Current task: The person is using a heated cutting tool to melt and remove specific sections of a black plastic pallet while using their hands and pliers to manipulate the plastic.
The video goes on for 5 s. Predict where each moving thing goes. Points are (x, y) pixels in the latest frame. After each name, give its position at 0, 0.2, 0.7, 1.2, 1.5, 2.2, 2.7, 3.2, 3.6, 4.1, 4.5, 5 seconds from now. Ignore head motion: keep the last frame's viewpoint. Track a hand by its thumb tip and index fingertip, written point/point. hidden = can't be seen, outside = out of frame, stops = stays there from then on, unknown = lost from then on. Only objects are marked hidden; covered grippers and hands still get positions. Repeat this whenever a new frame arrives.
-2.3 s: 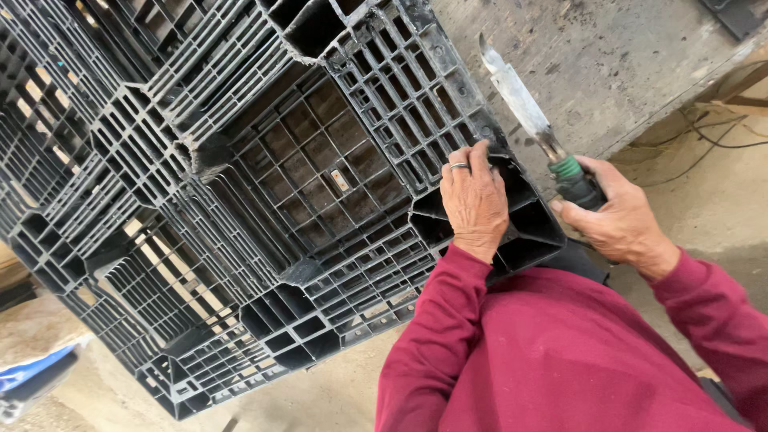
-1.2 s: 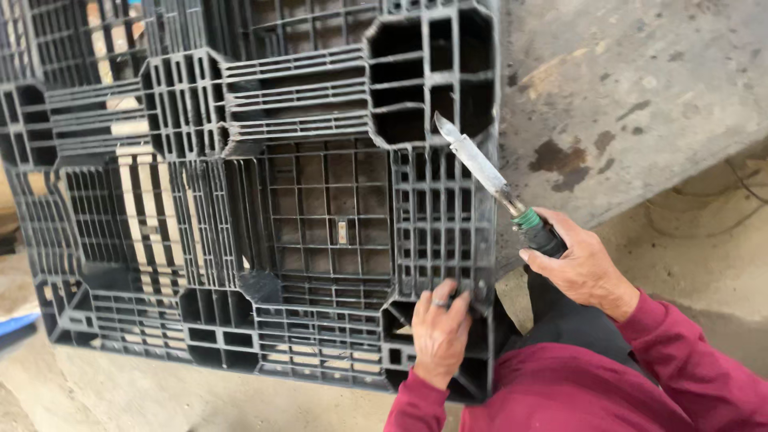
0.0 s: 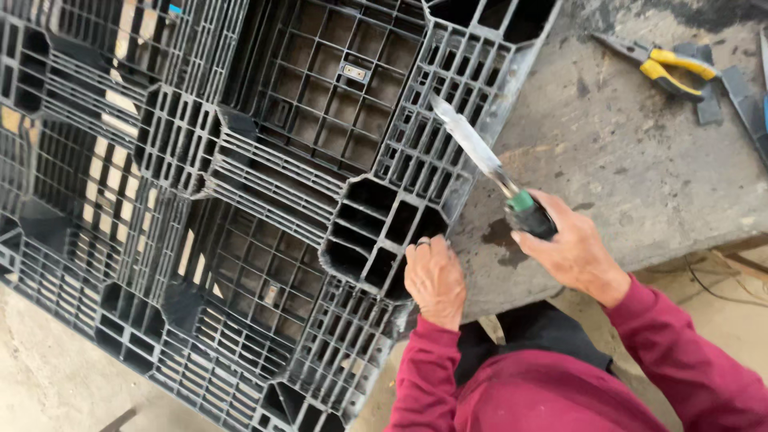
black plastic pallet: (178, 140) (182, 147) (181, 161) (183, 178) (164, 199) (165, 204) (126, 206) (137, 193) (135, 212) (167, 204) (165, 212) (188, 216)
heated cutting tool with green and black handle: (500, 178) (469, 181) (428, 226) (436, 228) (458, 217) (482, 213) (482, 189) (477, 167) (467, 176) (481, 153) (492, 150) (458, 174)
wad of gray plastic scraps: hidden hidden hidden (395, 326) (393, 317) (389, 296) (387, 281) (376, 181) (365, 193) (330, 199) (302, 203) (268, 209)
left hand: (448, 246)/(444, 244) (443, 292)/(433, 270) (414, 342)/(413, 324) (398, 327)/(392, 304) (429, 281)/(420, 250) (424, 239)/(418, 237) (396, 268)/(389, 262) (375, 156)/(391, 167) (367, 177)/(382, 189) (275, 87)/(256, 77) (268, 97)/(260, 88) (263, 189)/(274, 185)
right hand: (518, 236)/(527, 192) (494, 235)/(498, 190) (457, 270)/(454, 231) (452, 281)/(459, 245) (469, 269)/(478, 236) (491, 260)/(502, 227) (502, 245)/(507, 199) (487, 223)/(500, 181) (482, 239)/(494, 199) (490, 224)/(498, 200) (497, 220)/(504, 205) (474, 238)/(479, 216)

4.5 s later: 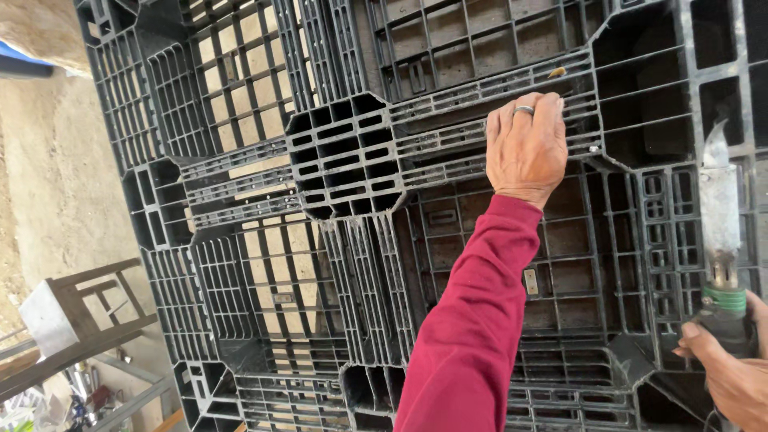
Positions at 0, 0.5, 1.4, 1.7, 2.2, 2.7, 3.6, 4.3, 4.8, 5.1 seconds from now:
heated cutting tool with green and black handle: (722, 254) (677, 263) (551, 272) (548, 268) (546, 291) (541, 281) (549, 289) (596, 320) (624, 316) (622, 312)
wad of gray plastic scraps: (494, 214) (455, 203) hidden hidden hidden hidden hidden hidden hidden hidden
left hand: (562, 101)/(558, 89) (467, 183)/(472, 182) (442, 134)/(439, 121) (452, 134)/(451, 124) (453, 136)/(450, 127) (452, 136)/(450, 127) (453, 133)/(451, 125) stops
right hand: (686, 328)/(703, 317) (667, 341)/(681, 319) (562, 326)/(583, 278) (559, 325)/(579, 274) (560, 354)/(579, 305) (552, 346)/(573, 293) (559, 354)/(580, 301) (610, 386)/(633, 341) (637, 360)/(651, 353) (638, 346)/(644, 355)

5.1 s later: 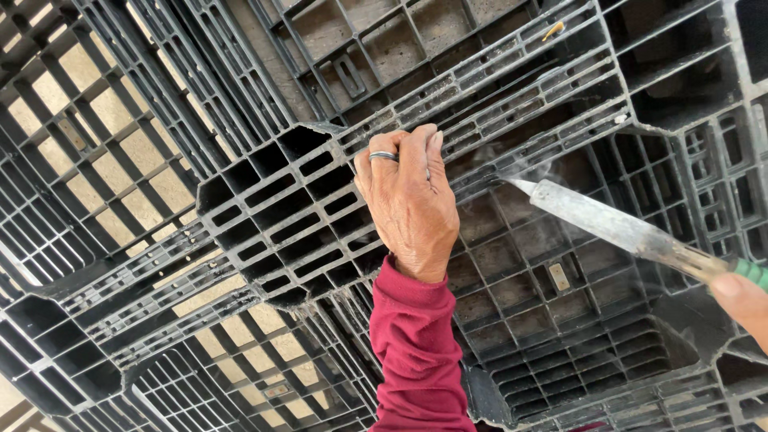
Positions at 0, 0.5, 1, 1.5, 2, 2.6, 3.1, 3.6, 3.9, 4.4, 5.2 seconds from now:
heated cutting tool with green and black handle: (672, 252) (675, 240) (674, 246) (654, 250) (668, 188) (677, 177) (604, 269) (587, 309) (563, 311) (563, 319) (561, 333)
wad of gray plastic scraps: hidden hidden hidden (428, 174) (426, 176) (426, 175) (426, 174) (419, 180) (417, 173) (417, 174) (413, 179)
right hand: (711, 291)/(711, 291) (702, 277)/(704, 279) (713, 288)/(698, 288) (705, 292)/(697, 286) (672, 254)/(682, 238) (676, 268)/(697, 229) (631, 333)/(648, 270) (632, 361)/(630, 307) (631, 361)/(564, 348) unknown

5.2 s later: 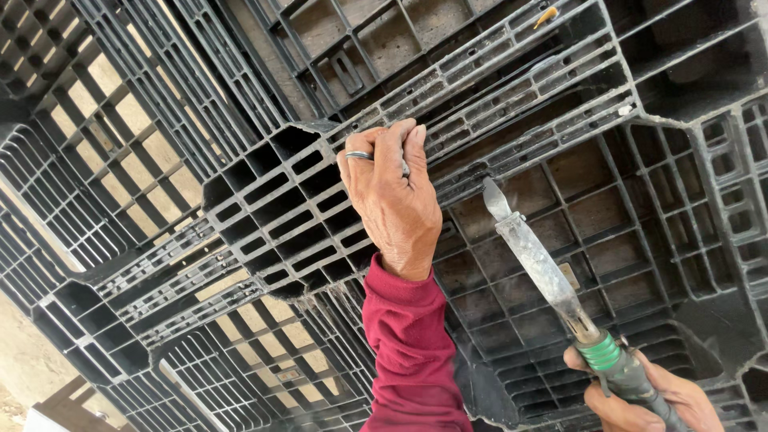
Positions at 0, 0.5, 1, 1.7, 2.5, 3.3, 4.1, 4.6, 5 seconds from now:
heated cutting tool with green and black handle: (574, 314) (594, 316) (616, 269) (606, 271) (631, 256) (555, 294) (557, 279) (601, 305) (578, 258)
wad of gray plastic scraps: (404, 169) (402, 169) (389, 164) (357, 192) (471, 171) (433, 222) (428, 214) (432, 217) (436, 222)
left hand: (419, 130)/(411, 126) (417, 132)/(408, 125) (406, 135)/(382, 119) (356, 170)/(343, 148) (475, 190)/(470, 171) (411, 221)/(411, 208) (406, 210)/(402, 191) (407, 212)/(395, 187) (412, 214)/(408, 201)
right hand: (627, 356)/(570, 355) (645, 378)/(612, 339) (669, 351)/(670, 288) (643, 350)/(657, 287) (658, 358)/(668, 289) (647, 355)/(571, 363) (655, 338)/(566, 349) (630, 376)/(613, 323) (600, 331)/(616, 266)

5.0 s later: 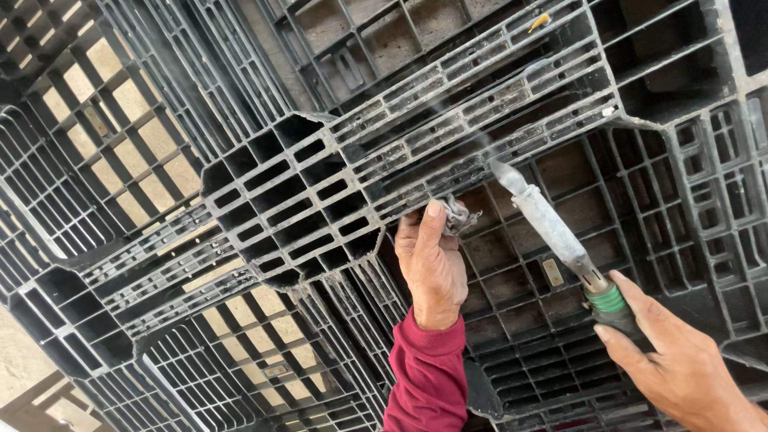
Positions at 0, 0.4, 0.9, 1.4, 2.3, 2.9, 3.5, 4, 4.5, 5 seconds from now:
black plastic pallet: (292, 202) (292, 202) (292, 202) (292, 202) (292, 202) (292, 202) (292, 202) (292, 202) (292, 202) (289, 237)
heated cutting tool with green and black handle: (583, 266) (571, 270) (623, 246) (676, 222) (685, 171) (712, 267) (757, 322) outside outside outside
wad of gray plastic scraps: (457, 217) (457, 216) (460, 213) (457, 215) (463, 218) (472, 199) (518, 401) outside outside outside
left hand: (434, 207)/(431, 194) (434, 206)/(432, 194) (436, 205)/(432, 192) (434, 208)/(430, 194) (466, 219)/(454, 194) (477, 207)/(473, 186) (538, 408)/(522, 379) outside outside outside
right hand: (601, 337)/(619, 276) (588, 334)/(606, 274) (662, 314)/(672, 246) (747, 294)/(724, 231) (712, 265)/(689, 207) (743, 366)/(730, 304) outside/(764, 376) outside outside outside

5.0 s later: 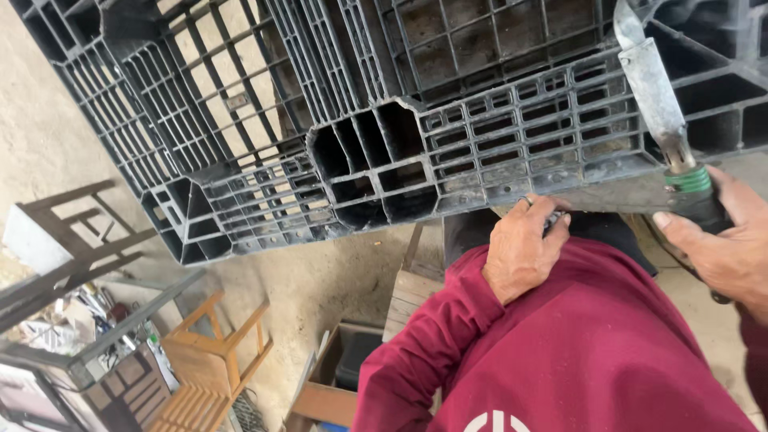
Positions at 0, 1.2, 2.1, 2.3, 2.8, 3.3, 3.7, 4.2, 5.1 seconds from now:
black plastic pallet: (288, 6) outside outside outside outside outside outside outside (415, 9)
heated cutting tool with green and black handle: (674, 144) outside (743, 155) (716, 139) outside outside outside (520, 243) (605, 149)
wad of gray plastic scraps: (553, 221) hidden (686, 181) (608, 220) hidden hidden hidden hidden hidden
left hand: (571, 225)/(570, 212) (726, 127)/(718, 84) (694, 172)/(677, 139) (617, 221)/(603, 191) (635, 194)/(628, 175) (708, 76)/(678, 35) (669, 140)/(650, 92) (512, 306)/(511, 270) (453, 310)/(460, 282)
right hand: (662, 217)/(683, 180) outside (742, 221)/(765, 177) (725, 202)/(747, 153) (721, 45)/outside outside (692, 57)/outside (560, 281)/(550, 234) (597, 216)/(602, 177)

